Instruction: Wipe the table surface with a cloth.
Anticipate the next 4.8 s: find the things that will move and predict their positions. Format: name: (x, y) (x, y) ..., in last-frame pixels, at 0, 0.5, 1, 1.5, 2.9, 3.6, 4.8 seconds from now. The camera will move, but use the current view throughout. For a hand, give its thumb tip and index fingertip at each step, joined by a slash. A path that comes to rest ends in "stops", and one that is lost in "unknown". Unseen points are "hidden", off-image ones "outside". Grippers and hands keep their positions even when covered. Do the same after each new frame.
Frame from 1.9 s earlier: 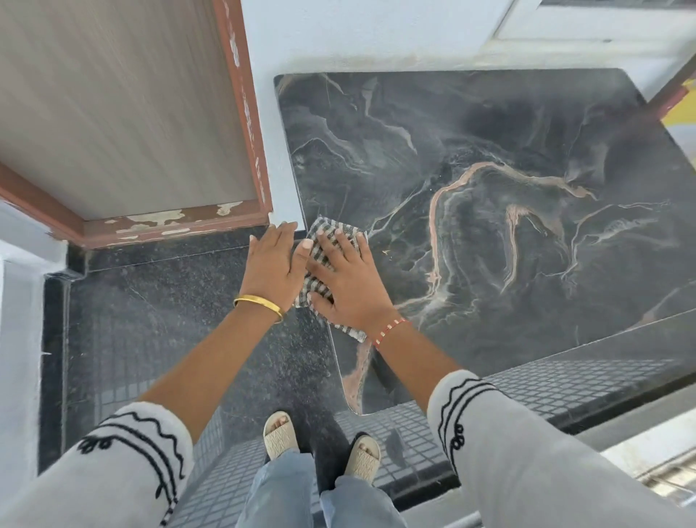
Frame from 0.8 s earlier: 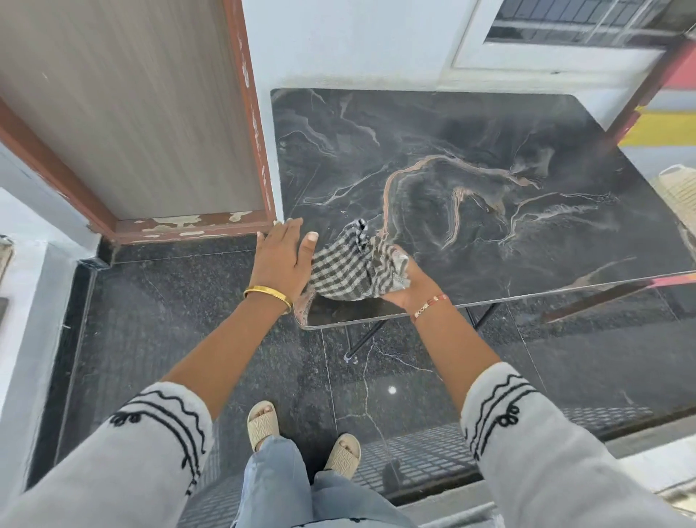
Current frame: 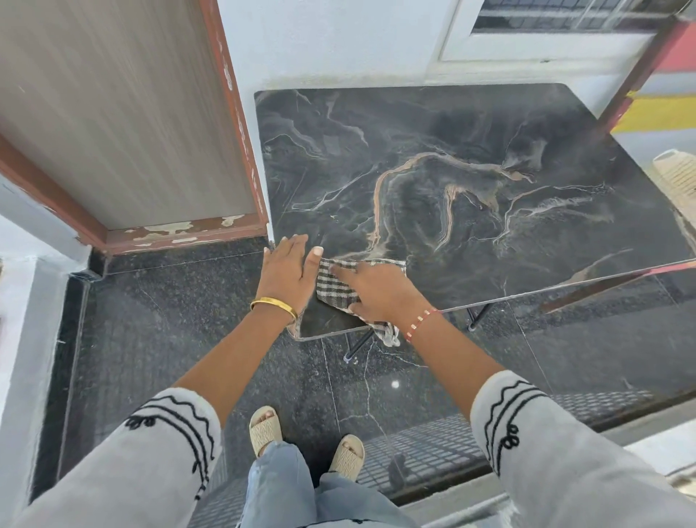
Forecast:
black and white checkered cloth: (357, 290) (361, 276) (348, 212) (334, 135) (299, 223) (326, 335) (491, 285)
left hand: (313, 248)/(304, 235) (317, 239)/(308, 225) (309, 175)/(301, 170) (280, 124)/(276, 123) (267, 189)/(261, 185) (306, 268)/(298, 250) (504, 274)/(507, 286)
right hand: (351, 298)/(335, 261) (336, 294)/(340, 273) (320, 210)/(337, 189) (310, 131)/(329, 118) (267, 239)/(264, 224) (330, 363)/(302, 334) (520, 259)/(485, 258)

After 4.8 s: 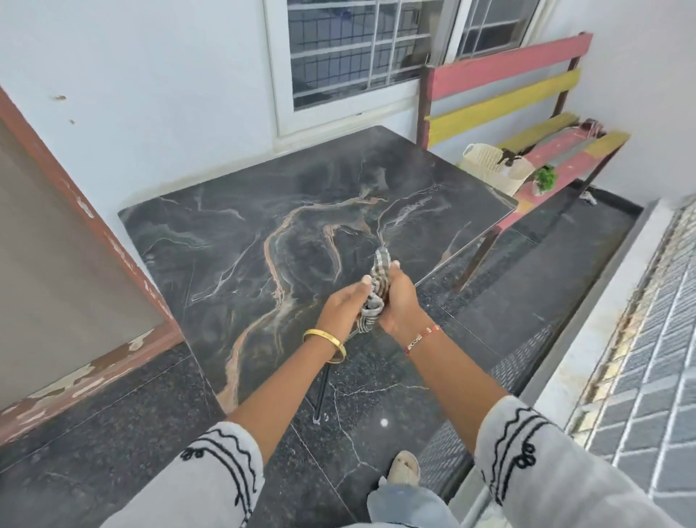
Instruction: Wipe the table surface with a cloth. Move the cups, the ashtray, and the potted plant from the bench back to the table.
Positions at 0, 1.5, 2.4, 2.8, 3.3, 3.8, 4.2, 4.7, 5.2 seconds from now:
black and white checkered cloth: (375, 290) (513, 160) (516, 138) (501, 137) (478, 162) (468, 182) (474, 172) stops
left hand: (375, 277)/(382, 285) (507, 138)/(488, 141) (517, 117)/(513, 130) (502, 123)/(504, 123) (477, 154)/(474, 156) (470, 172)/(466, 178) (478, 161)/(469, 165) (517, 134)/(511, 137) (519, 163)/(511, 169)
right hand: (388, 261)/(365, 272) (530, 141)/(530, 141) (524, 119)/(523, 124) (506, 121)/(507, 127) (488, 148)/(489, 150) (484, 171)/(479, 175) (488, 160)/(484, 165) (524, 141)/(521, 139) (529, 164)/(525, 166)

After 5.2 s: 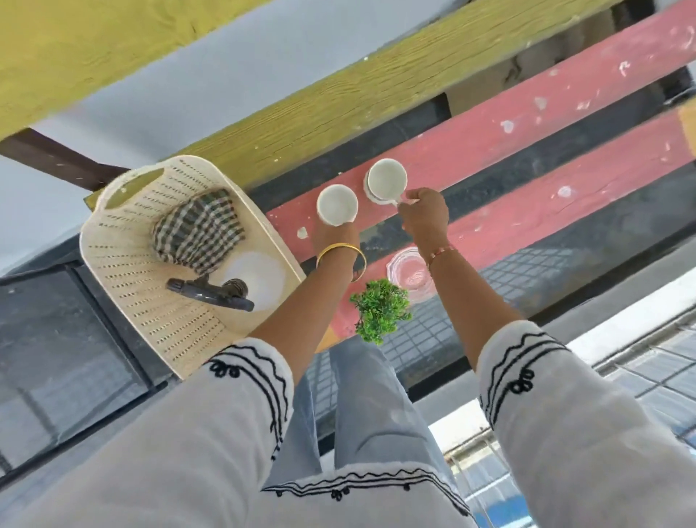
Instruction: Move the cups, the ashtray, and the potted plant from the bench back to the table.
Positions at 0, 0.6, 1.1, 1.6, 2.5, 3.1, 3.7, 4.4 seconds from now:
white ceramic cup: (337, 206) (338, 205) (306, 183) outside outside outside outside outside
white ceramic cup: (386, 182) (382, 180) (359, 148) outside outside outside outside outside
left hand: (340, 226)/(327, 223) (348, 224)/(345, 234) (315, 219)/(316, 223) outside outside outside outside outside
right hand: (401, 207)/(403, 197) (391, 202)/(399, 212) (363, 184)/(362, 208) outside/(26, 400) outside outside outside outside

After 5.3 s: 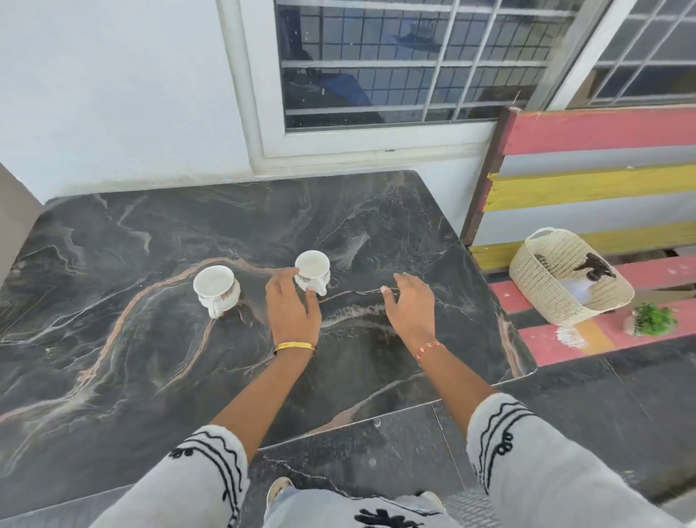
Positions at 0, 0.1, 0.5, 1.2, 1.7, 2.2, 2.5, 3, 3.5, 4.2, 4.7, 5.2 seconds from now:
clear glass ashtray: hidden hidden hidden (662, 314) (662, 314) (660, 315) (650, 321) (655, 325) (629, 344) (568, 278) (461, 234) (420, 207)
small green potted plant: (650, 320) (650, 320) (650, 320) (650, 320) (650, 320) (654, 321) (655, 326) (658, 333) (630, 345) (591, 299) (466, 245) (397, 211)
left hand: (308, 289)/(297, 273) (350, 286)/(339, 271) (533, 287)/(521, 270) (658, 287)/(648, 273) (680, 292)/(670, 284) (677, 333)/(636, 305) (671, 332)/(642, 312) (672, 337)/(647, 322) (649, 348)/(630, 344) (613, 292)/(591, 301) (480, 237)/(464, 244) (406, 199)/(392, 208)
right hand: (386, 286)/(397, 274) (418, 282)/(428, 270) (583, 304)/(577, 300) outside outside (678, 320)/(671, 315) (673, 326)/(662, 318) (683, 327)/(662, 316) (660, 345)/(642, 341) (596, 278)/(607, 275) (490, 237)/(486, 231) (436, 210)/(437, 206)

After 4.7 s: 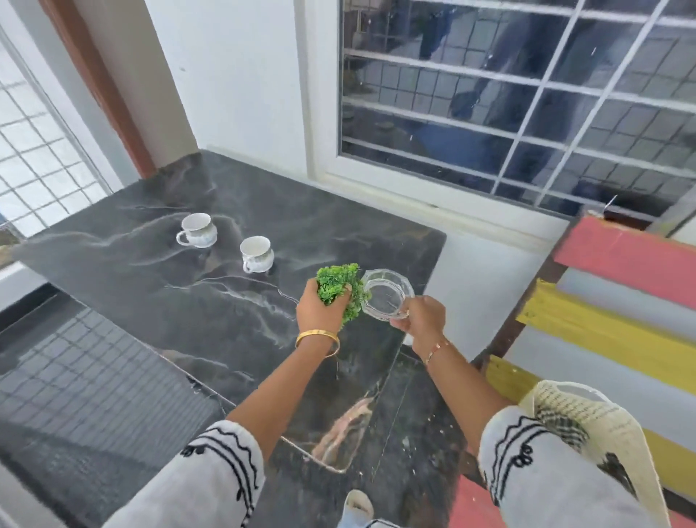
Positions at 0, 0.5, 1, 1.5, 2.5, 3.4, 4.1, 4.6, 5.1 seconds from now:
clear glass ashtray: (385, 294) (387, 257) (398, 241) (398, 232) stops
small green potted plant: (340, 290) (335, 238) (340, 221) (340, 217) (266, 205) (172, 171) (187, 158) (203, 148) (205, 146)
left hand: (348, 286)/(334, 285) (340, 230)/(330, 234) (344, 215)/(336, 218) (343, 210)/(336, 213) (247, 180)/(256, 188) (156, 153)/(162, 163) (175, 142)/(178, 150) (190, 133)/(202, 144) (184, 132)/(188, 138)
right hand: (402, 310)/(403, 303) (393, 265)/(396, 261) (397, 245)/(408, 249) (404, 231)/(400, 242) (274, 198)/(275, 205) (179, 155)/(182, 170) (193, 143)/(194, 157) (208, 127)/(211, 144) (210, 133)/(218, 152)

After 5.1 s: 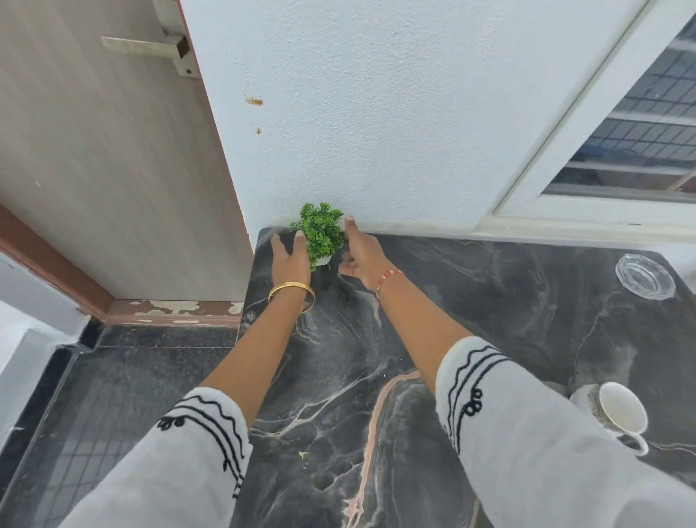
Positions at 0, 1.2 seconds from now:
left hand: (302, 231)/(283, 231) (537, 436)/(496, 393)
right hand: (347, 216)/(342, 237) (603, 421)/(614, 388)

